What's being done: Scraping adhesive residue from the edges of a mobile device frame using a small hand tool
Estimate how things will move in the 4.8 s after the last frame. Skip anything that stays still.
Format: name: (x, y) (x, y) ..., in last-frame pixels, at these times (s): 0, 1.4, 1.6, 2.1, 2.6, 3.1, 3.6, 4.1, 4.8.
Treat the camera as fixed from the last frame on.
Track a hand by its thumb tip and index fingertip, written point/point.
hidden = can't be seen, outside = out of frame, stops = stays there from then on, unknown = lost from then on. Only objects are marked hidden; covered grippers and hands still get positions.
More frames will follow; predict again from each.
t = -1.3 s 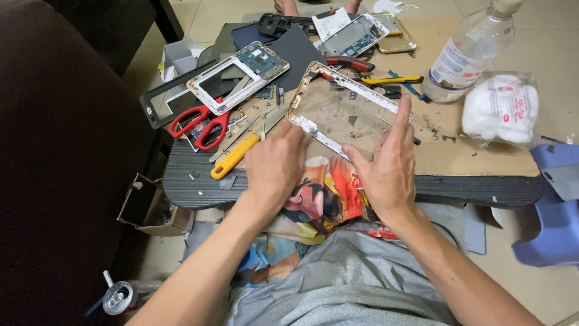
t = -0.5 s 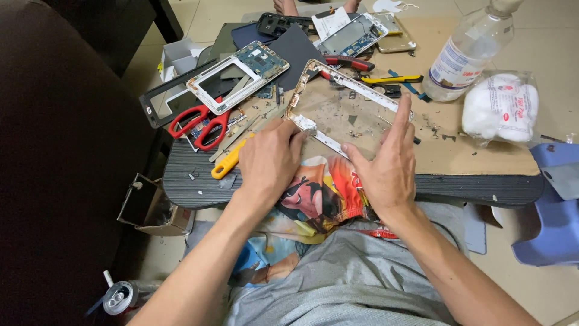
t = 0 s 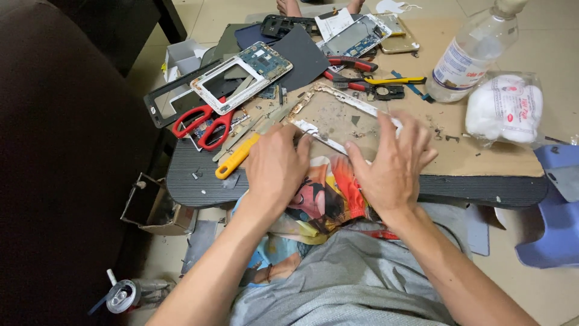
left hand: (309, 139)/(301, 142) (307, 142)/(304, 141) (309, 143)/(306, 140) (309, 143)/(308, 139) (308, 145)/(312, 147) (314, 145)/(314, 148) (297, 137)/(295, 140) (306, 136)/(300, 139) (297, 131)/(296, 132)
right hand: (347, 142)/(374, 114) (337, 125)/(338, 125) (332, 129)/(329, 120) (327, 133)/(326, 135) (327, 130)/(323, 133) (328, 128)/(324, 133) (330, 146)/(337, 143) stops

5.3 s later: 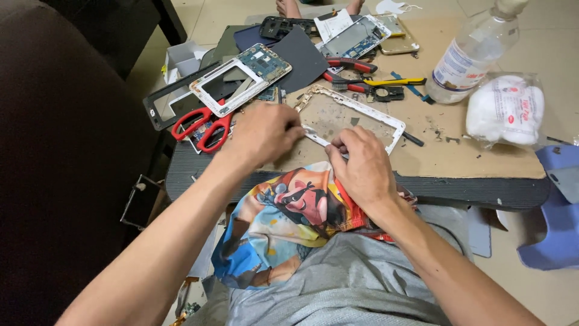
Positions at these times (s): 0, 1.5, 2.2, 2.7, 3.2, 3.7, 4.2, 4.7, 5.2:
white rectangular tablet frame: (346, 124) (346, 126) (346, 125) (346, 123) (347, 123) (345, 124) (345, 124) (347, 125) (362, 127)
left hand: (298, 131)/(294, 132) (299, 131)/(293, 133) (303, 135)/(299, 135) (298, 132)/(291, 134) (303, 136)/(295, 140) (298, 132)/(290, 135) (302, 135)/(295, 138) (296, 131)/(288, 134) (312, 150)/(312, 155)

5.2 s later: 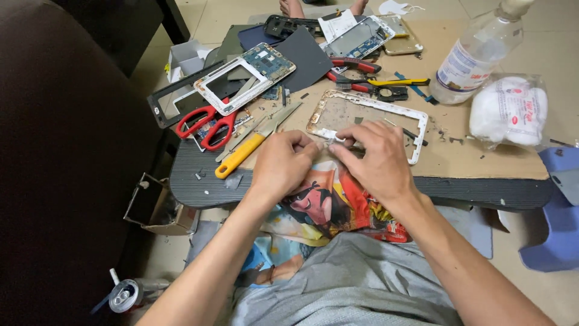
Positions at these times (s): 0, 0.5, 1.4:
left hand: (316, 150)/(316, 155) (317, 148)/(317, 151) (315, 136)/(309, 138)

